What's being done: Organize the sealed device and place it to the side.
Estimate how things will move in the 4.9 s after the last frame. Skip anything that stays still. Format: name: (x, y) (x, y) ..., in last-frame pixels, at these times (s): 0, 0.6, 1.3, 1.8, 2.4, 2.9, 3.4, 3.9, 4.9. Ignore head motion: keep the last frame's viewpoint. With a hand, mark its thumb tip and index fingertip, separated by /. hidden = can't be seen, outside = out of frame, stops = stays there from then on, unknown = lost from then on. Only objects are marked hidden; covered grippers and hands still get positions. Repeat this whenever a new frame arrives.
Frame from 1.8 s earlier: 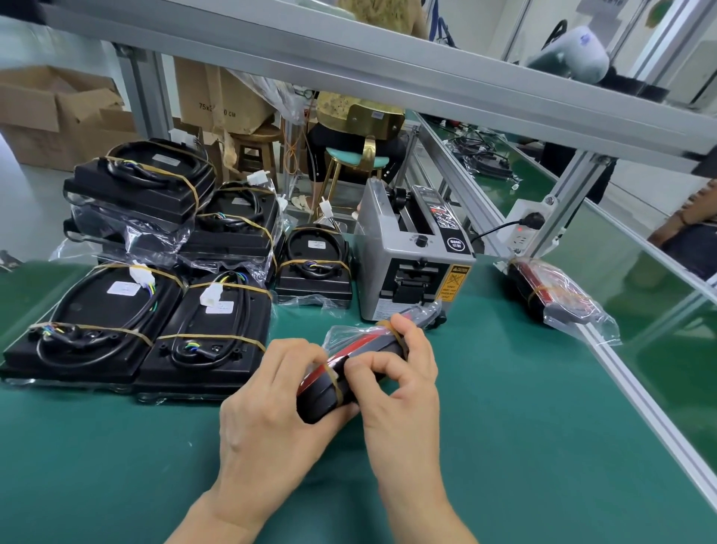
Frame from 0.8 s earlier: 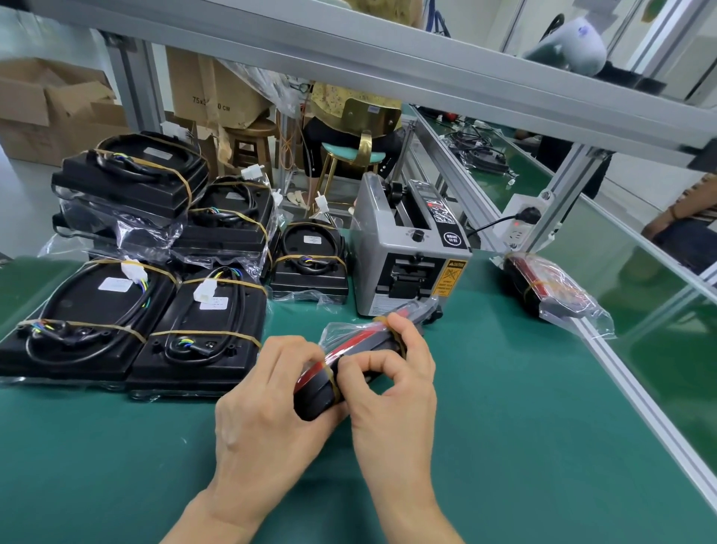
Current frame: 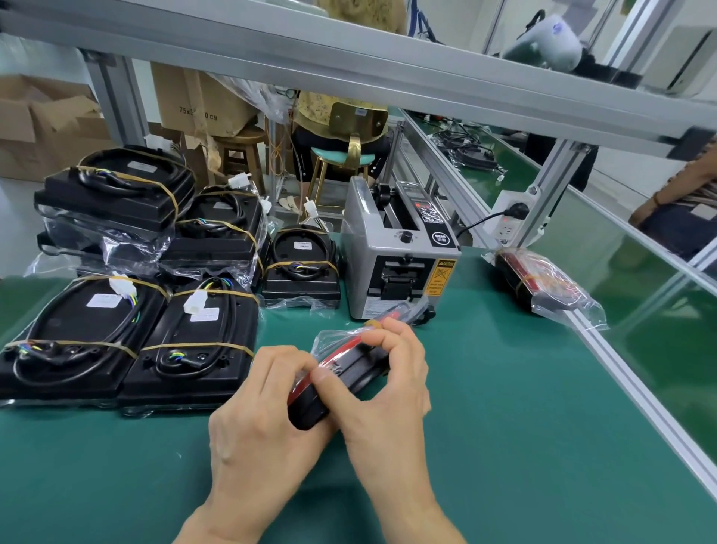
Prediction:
black lamp unit with plastic wrap and rubber bands: (342, 374) (341, 366) (360, 361) (344, 349) (344, 353) (349, 353) stops
left hand: (331, 401)/(318, 366) (334, 413)/(315, 354) (404, 381)/(396, 304) (380, 364)/(370, 308) (401, 366)/(379, 315) (395, 357)/(394, 298) (396, 358)/(389, 314) (396, 362)/(390, 316) (397, 361)/(386, 324)
right hand: (308, 374)/(351, 341) (379, 337)/(387, 317) (383, 306)/(387, 316) (414, 285)/(411, 284) (408, 273)/(414, 281) (400, 326)/(401, 338) (397, 328)/(402, 339) (397, 328)/(402, 344) (400, 332)/(418, 355)

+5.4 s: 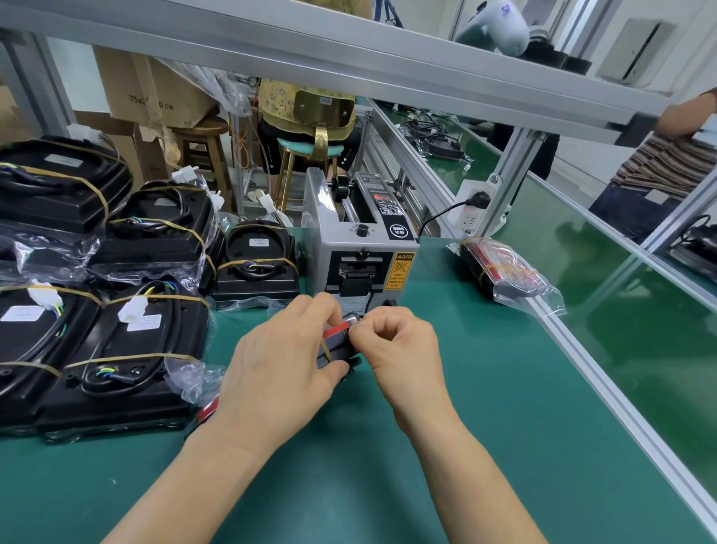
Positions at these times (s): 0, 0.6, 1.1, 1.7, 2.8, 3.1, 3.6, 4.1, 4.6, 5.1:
black lamp unit with plastic wrap and rubber bands: (300, 365) (304, 364) (298, 365) (298, 360) (256, 327) (255, 326) (263, 318) (267, 322) stops
left hand: (352, 367)/(337, 329) (348, 369)/(352, 331) (325, 374)/(326, 308) (292, 356)/(288, 282) (275, 384)/(254, 287) (273, 379)/(254, 296) (297, 349)/(269, 293) (304, 347)/(275, 297) stops
right hand: (354, 336)/(356, 353) (366, 326)/(365, 318) (348, 386)/(351, 300) (323, 318)/(315, 287) (375, 275)/(371, 274) (366, 266)/(367, 268) (329, 264)/(320, 266) (290, 293)/(288, 306) (285, 296)/(286, 311) (287, 294)/(284, 304)

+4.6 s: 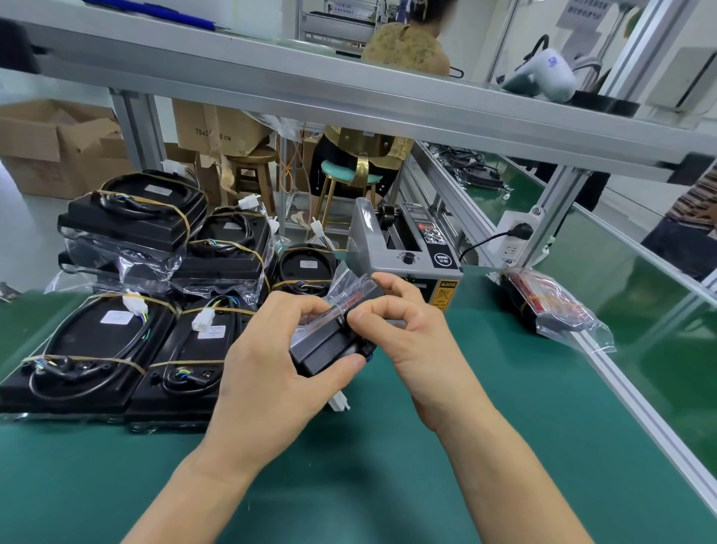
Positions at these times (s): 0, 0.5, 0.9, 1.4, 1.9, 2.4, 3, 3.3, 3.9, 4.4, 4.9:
black lamp unit with plastic wrap and rubber bands: (332, 339) (331, 339) (331, 340) (332, 340) (336, 339) (328, 340) (373, 385) (374, 387) (345, 368) (341, 369) (324, 371)
left hand: (366, 360)/(339, 316) (366, 361)/(338, 317) (367, 363)/(339, 318) (367, 360)/(340, 317) (369, 361)/(343, 320) (358, 349)/(322, 301) (346, 392)/(342, 324) (346, 399)/(346, 348) (312, 399)/(290, 355) (319, 400)/(291, 356) (335, 401)/(302, 363)
right hand: (345, 316)/(347, 330) (346, 315)/(345, 324) (341, 312)/(343, 326) (344, 315)/(349, 326) (343, 311)/(366, 284) (387, 309)/(401, 284) (399, 403)/(400, 358) (401, 395)/(390, 340) (407, 290)/(412, 295) (406, 296)/(418, 304) (314, 355)/(312, 368)

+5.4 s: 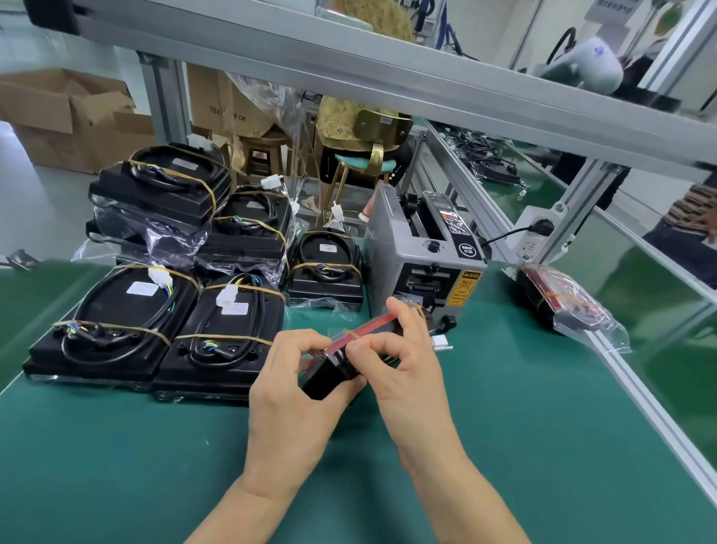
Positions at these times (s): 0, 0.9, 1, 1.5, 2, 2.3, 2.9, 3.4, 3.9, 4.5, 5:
black lamp unit with plastic wrap and rubber bands: (353, 353) (359, 356) (361, 355) (380, 358) stops
left hand: (359, 381)/(333, 344) (356, 380)/(333, 345) (353, 383)/(332, 342) (390, 358)/(388, 318) (412, 356)/(409, 314) (412, 357)/(407, 317) (415, 352)/(404, 309) (416, 365)/(397, 333) (417, 362)/(399, 331) (413, 366)/(401, 335) (408, 357)/(395, 330)
right hand: (342, 347)/(337, 358) (333, 347)/(359, 327) (357, 338)/(374, 320) (418, 335)/(407, 322) (436, 281)/(435, 286) (429, 278)/(433, 280) (417, 329)/(407, 332) (411, 332)/(403, 333) (411, 333)/(400, 333) (407, 333)/(406, 343) (412, 331)/(409, 338)

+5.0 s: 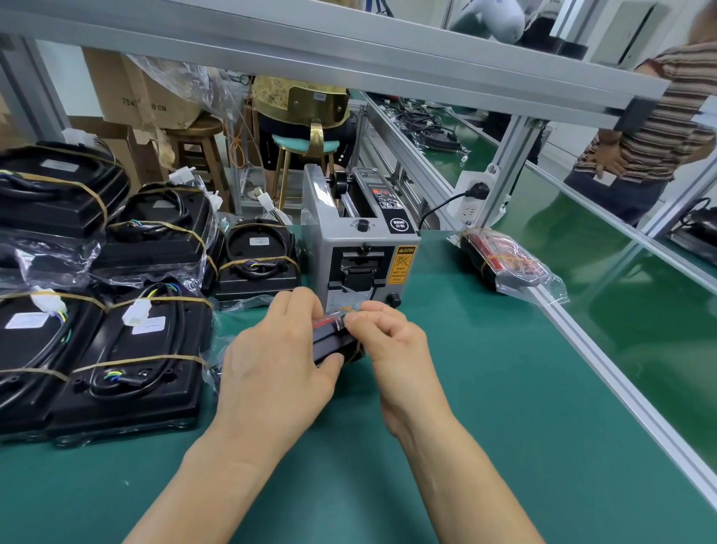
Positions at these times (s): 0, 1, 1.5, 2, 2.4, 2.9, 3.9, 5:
black lamp unit with plastic wrap and rubber bands: (307, 350) (311, 353) (311, 352) (309, 346) (308, 346) (325, 337) (127, 319) hidden
left hand: (339, 349)/(319, 323) (336, 369)/(335, 340) (336, 369)/(329, 339) (325, 381)/(328, 335) (324, 371)/(344, 321) (288, 381)/(269, 312) (62, 296)/(65, 271) unknown
right hand: (343, 320)/(337, 328) (341, 325)/(335, 333) (341, 312)/(358, 308) (325, 334)/(352, 305) (337, 342)/(358, 302) (347, 372)/(357, 304) (142, 259)/(164, 258) (417, 276)/(429, 254)

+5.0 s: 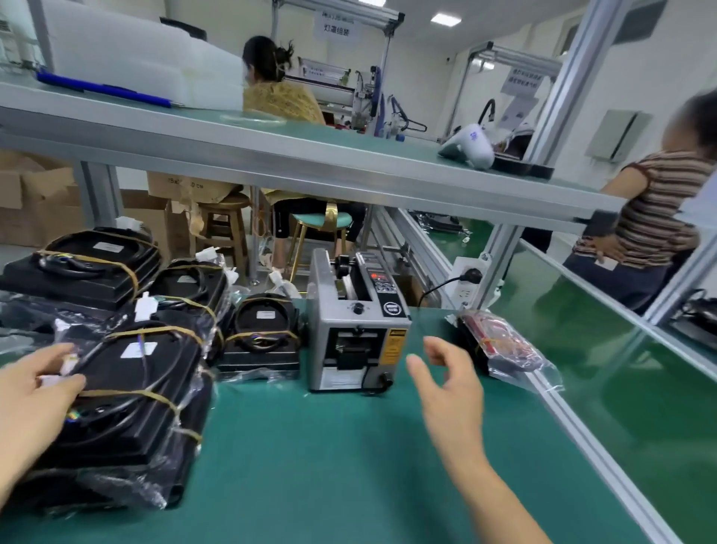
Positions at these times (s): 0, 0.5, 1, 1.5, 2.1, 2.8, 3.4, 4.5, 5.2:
black lamp unit with red lens in plastic wrap: (500, 347) (504, 342) (522, 365) (397, 399) (300, 440) (293, 451) (278, 422) (284, 418) (283, 421)
right hand: (407, 359)/(419, 339) (477, 363)/(499, 336) (549, 391)/(545, 382) (429, 472)/(406, 430) (341, 425)/(330, 409) (316, 388)/(317, 394) (371, 354)/(367, 352) (320, 396)/(314, 403) (315, 405)/(311, 412)

